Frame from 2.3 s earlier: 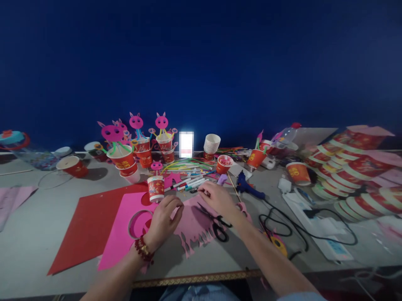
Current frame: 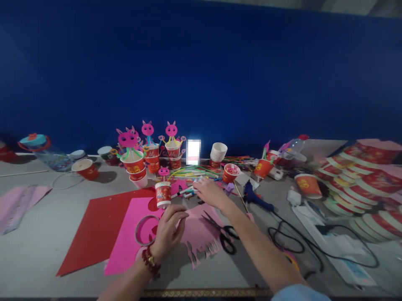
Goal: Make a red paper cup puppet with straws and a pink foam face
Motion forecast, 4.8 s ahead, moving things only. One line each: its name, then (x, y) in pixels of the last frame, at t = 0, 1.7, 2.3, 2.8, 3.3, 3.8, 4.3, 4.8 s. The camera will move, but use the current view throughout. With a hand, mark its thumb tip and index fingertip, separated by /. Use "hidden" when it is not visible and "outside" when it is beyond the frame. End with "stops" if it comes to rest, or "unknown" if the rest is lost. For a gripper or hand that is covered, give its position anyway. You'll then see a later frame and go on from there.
white marker with teal end: (191, 194) (299, 220) (231, 233) (223, 238) (225, 229) (221, 225) stops
teal marker cap: hidden (172, 240) hidden hidden (183, 217) stops
left hand: (182, 218)/(189, 216) (177, 239)/(176, 249) (184, 215)/(186, 212) (184, 217)/(188, 210) (198, 245)/(206, 233) (202, 249)/(204, 236) stops
right hand: (196, 189)/(195, 190) (264, 207)/(274, 222) (219, 228)/(213, 225) (221, 235)/(208, 225) (215, 226)/(211, 225) (211, 221)/(214, 229) (209, 223)/(212, 229) (207, 223)/(211, 229)

